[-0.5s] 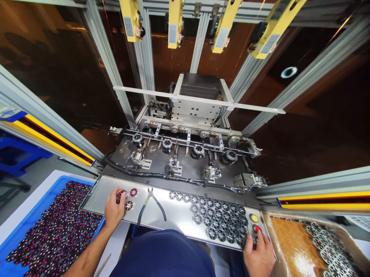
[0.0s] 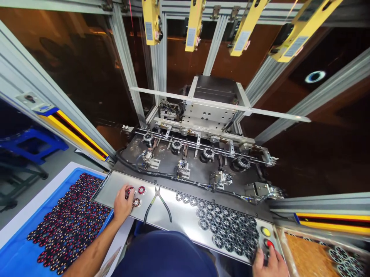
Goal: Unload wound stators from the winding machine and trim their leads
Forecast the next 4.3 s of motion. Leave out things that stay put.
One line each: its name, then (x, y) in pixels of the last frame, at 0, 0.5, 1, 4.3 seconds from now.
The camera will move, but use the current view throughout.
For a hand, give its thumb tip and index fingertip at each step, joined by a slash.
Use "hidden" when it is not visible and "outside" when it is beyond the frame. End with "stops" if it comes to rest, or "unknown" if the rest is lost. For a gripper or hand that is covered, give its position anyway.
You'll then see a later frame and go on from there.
right hand: (258, 248)/(269, 244) (258, 248)/(270, 244) (258, 248)/(270, 245) (256, 199)/(257, 189)

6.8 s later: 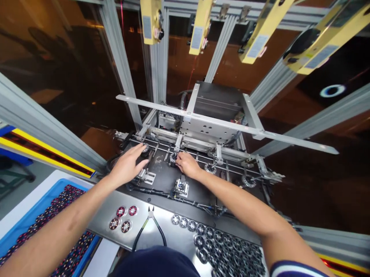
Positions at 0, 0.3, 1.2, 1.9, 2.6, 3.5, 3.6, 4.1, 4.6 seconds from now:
left hand: (148, 160)/(147, 147) (166, 167)/(168, 156) (174, 171)/(178, 160) (175, 173)/(178, 163) (201, 180)/(203, 172) (208, 187)/(212, 176) (207, 187)/(212, 176) (239, 198)/(243, 189) (241, 199)/(254, 189)

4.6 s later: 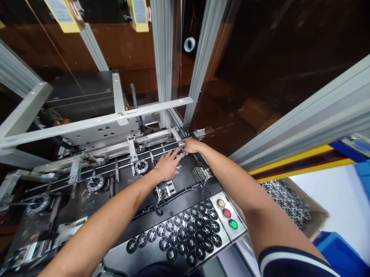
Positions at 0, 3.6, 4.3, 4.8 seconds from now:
right hand: (179, 146)/(181, 145) outside outside outside

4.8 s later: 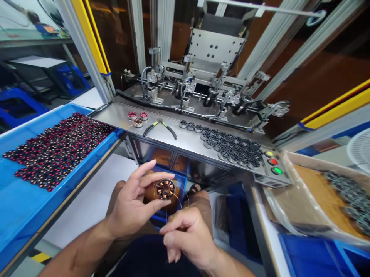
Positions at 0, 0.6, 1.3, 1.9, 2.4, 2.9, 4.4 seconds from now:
copper-wound stator with metal ring: (165, 189) (164, 197) (164, 195) (168, 203) (168, 203) (168, 203) (164, 205)
left hand: (165, 200)/(153, 163) (169, 213)/(163, 171) (164, 205)/(166, 178) (171, 213)/(171, 189) (168, 213)/(172, 192) (170, 215)/(172, 192) (164, 219)/(171, 193)
right hand: (165, 236)/(161, 234) (169, 211)/(175, 222) (175, 196)/(180, 206) (177, 205)/(179, 205) (175, 210)/(181, 195) (181, 198)/(183, 207) (179, 210)/(177, 204)

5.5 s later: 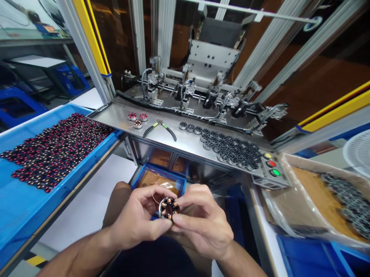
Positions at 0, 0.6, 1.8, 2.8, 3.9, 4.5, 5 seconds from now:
copper-wound stator with metal ring: (168, 209) (170, 207) (174, 211) (175, 213) (177, 218) (179, 212) (175, 211)
left hand: (173, 225)/(177, 199) (175, 221)/(166, 195) (156, 230)/(157, 197) (174, 226)/(168, 200) (166, 228)/(172, 218) (176, 216)/(183, 210) (173, 215)/(180, 211)
right hand: (175, 221)/(173, 219) (186, 209)/(181, 212) (188, 210)/(184, 216) (181, 204)/(182, 222) (188, 208)/(185, 220) (189, 232)/(211, 201) (187, 231)/(204, 201)

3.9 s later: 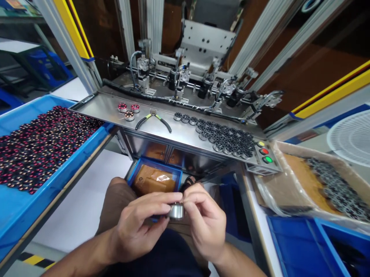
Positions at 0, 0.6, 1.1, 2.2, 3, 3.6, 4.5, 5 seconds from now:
copper-wound stator with metal ring: (176, 210) (178, 204) (174, 203) (177, 200) (181, 192) (181, 194) (174, 192) (179, 200)
left hand: (165, 221)/(170, 211) (174, 209)/(181, 202) (171, 209)/(178, 204) (175, 224)/(183, 188) (173, 217)/(165, 190) (184, 213)/(182, 183) (172, 209)/(168, 190) (177, 217)/(180, 185)
right hand: (187, 199)/(184, 212) (188, 223)/(211, 192) (187, 223)/(203, 192) (204, 199)/(198, 205) (205, 189)/(200, 202) (206, 187)/(202, 198) (204, 196)/(173, 201) (182, 206)/(186, 192)

